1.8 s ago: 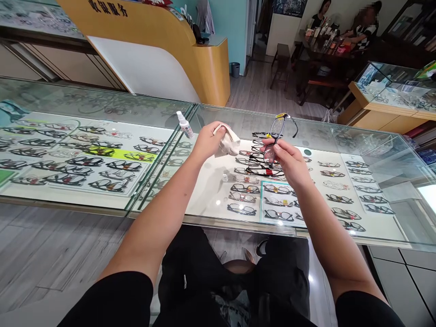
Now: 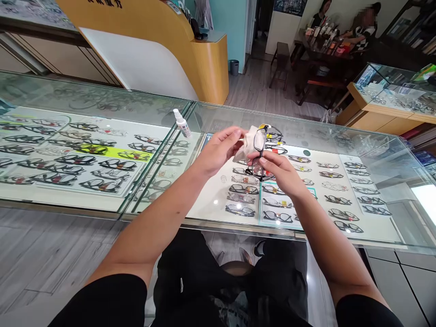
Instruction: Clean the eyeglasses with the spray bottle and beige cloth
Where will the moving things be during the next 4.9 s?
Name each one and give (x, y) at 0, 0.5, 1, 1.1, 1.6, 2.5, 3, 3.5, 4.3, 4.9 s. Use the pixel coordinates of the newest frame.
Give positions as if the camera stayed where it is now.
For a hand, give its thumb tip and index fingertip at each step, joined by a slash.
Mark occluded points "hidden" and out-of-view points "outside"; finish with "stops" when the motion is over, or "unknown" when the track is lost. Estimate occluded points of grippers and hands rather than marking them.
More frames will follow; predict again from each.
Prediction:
dark-framed eyeglasses with yellow tag: (261, 153) (257, 158) (258, 158) (258, 158) (259, 158) (258, 159) (251, 165) (250, 167) (260, 158) (269, 154)
beige cleaning cloth: (249, 144) (251, 146) (261, 150) (261, 151) (258, 147) (258, 149) (260, 157) (258, 157) (257, 148) (246, 141)
left hand: (247, 131)/(245, 140) (255, 142)/(249, 141) (262, 153)/(256, 154) (262, 155)/(257, 153) (258, 149)/(254, 149) (260, 150)/(256, 150) (251, 138)/(249, 156) (251, 139)/(248, 155) (259, 150)/(254, 151) (248, 135)/(249, 142)
right hand: (258, 159)/(247, 161) (254, 167)/(242, 170) (253, 168)/(244, 171) (252, 169)/(243, 171) (259, 161)/(248, 167) (259, 160)/(248, 164) (251, 169)/(241, 170) (248, 173)/(241, 173) (258, 160)/(250, 167) (269, 154)/(259, 160)

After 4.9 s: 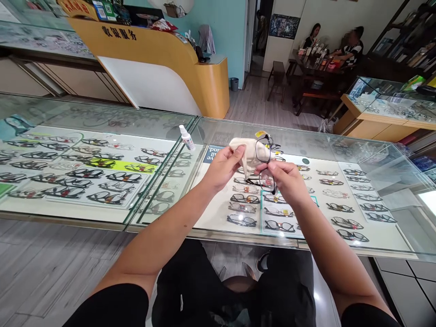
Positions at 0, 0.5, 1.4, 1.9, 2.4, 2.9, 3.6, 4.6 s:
dark-framed eyeglasses with yellow tag: (267, 163) (271, 168) (267, 162) (264, 164) (263, 164) (262, 163) (265, 162) (256, 179)
beige cleaning cloth: (246, 152) (247, 144) (263, 184) (257, 187) (259, 184) (259, 183) (263, 182) hidden
left hand: (247, 147)/(249, 153) (250, 163)/(260, 150) (272, 177)/(266, 178) (270, 169)/(258, 181) (269, 170)/(266, 168) (268, 171)/(262, 175) (265, 165)/(259, 177) unknown
right hand: (267, 163)/(258, 169) (270, 161)/(257, 173) (270, 162)/(265, 164) (265, 164)/(262, 167) (263, 162)/(260, 167) (263, 162)/(258, 165) (268, 158)/(262, 162) (268, 177)/(256, 176)

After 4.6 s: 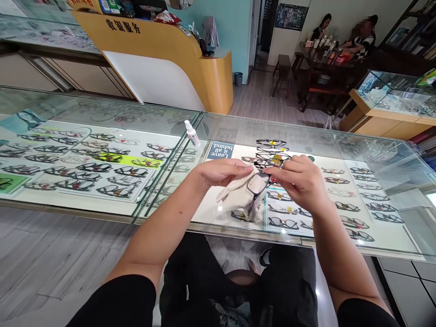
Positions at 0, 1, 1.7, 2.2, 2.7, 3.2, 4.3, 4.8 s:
dark-framed eyeglasses with yellow tag: (262, 175) (273, 160) (274, 156) stops
beige cleaning cloth: hidden (259, 178) (267, 172) (264, 175) (259, 177) (261, 175) stops
right hand: (274, 173)/(261, 172) (272, 164)/(267, 166) (275, 156)/(268, 160) (272, 159)/(268, 162) stops

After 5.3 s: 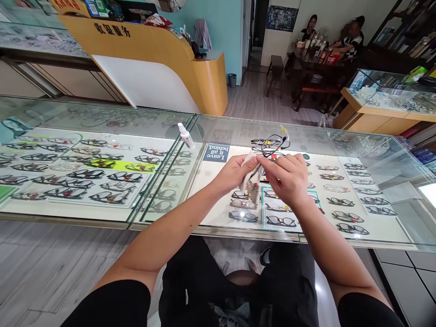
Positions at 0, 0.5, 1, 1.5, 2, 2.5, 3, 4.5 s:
dark-framed eyeglasses with yellow tag: (266, 154) (269, 155) (273, 158) (262, 167) (261, 168) (256, 173) (260, 169) (265, 160)
beige cleaning cloth: (251, 176) (248, 167) (247, 150) (252, 162) (250, 165) (242, 162) (251, 158) (227, 145)
left hand: (262, 158)/(256, 171) (249, 146)/(251, 162) (246, 147)/(246, 159) (260, 161)/(256, 166) (262, 166)/(255, 164) (265, 168)/(249, 168) (259, 156)/(248, 165) (229, 127)/(224, 139)
right hand: (267, 164)/(255, 158) (282, 155)/(269, 151) (277, 155)/(274, 155) (260, 165)/(259, 164) (257, 169)/(258, 170) (256, 174)/(257, 178) (257, 168)/(260, 174) (270, 156)/(267, 162)

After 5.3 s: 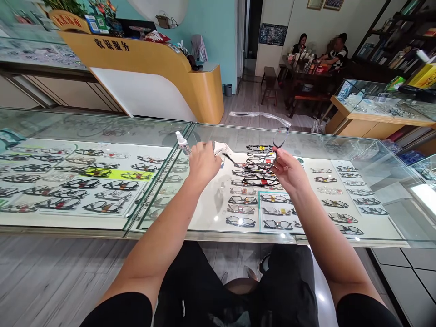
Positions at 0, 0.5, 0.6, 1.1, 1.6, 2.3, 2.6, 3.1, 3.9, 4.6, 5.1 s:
dark-framed eyeglasses with yellow tag: (275, 150) (273, 150) (272, 151) (252, 154) (255, 152) (257, 153) (270, 142) hidden hidden hidden hidden
left hand: (217, 156)/(217, 153) (258, 173)/(260, 166) (257, 172)/(258, 168) (243, 155)/(239, 158) (230, 148)/(228, 148) (218, 142)/(227, 144) (185, 132)/(207, 117) unknown
right hand: (277, 149)/(273, 150) (277, 148)/(273, 151) (274, 149)/(271, 152) (280, 149)/(280, 145) (281, 149)/(277, 144) (292, 153)/(282, 153) (342, 152)/(323, 143) unknown

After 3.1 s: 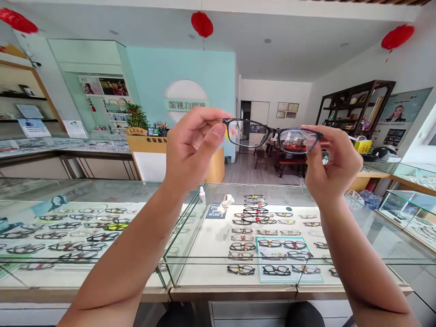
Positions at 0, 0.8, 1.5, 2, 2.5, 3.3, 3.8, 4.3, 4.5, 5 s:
dark-framed eyeglasses with yellow tag: (272, 135) (295, 127) (294, 135) (316, 135) (299, 134) (302, 134) (271, 144) (252, 184) (250, 188) (249, 193)
left hand: (225, 131)/(236, 121) (238, 120)/(243, 118) (236, 124)/(250, 115) (255, 131)/(261, 124) (240, 126)/(250, 120) (239, 127)/(257, 109) (232, 140)/(237, 128) (236, 180)/(239, 179) (237, 184)/(240, 184) (237, 189)/(241, 190)
right hand: (312, 143)/(304, 132) (365, 134)/(349, 111) (370, 138)/(332, 132) (379, 131)/(341, 120) (363, 133)/(339, 116) (363, 135)/(332, 121) (315, 144)/(302, 134) (268, 180)/(264, 180) (264, 184)/(260, 186) (261, 189)/(258, 193)

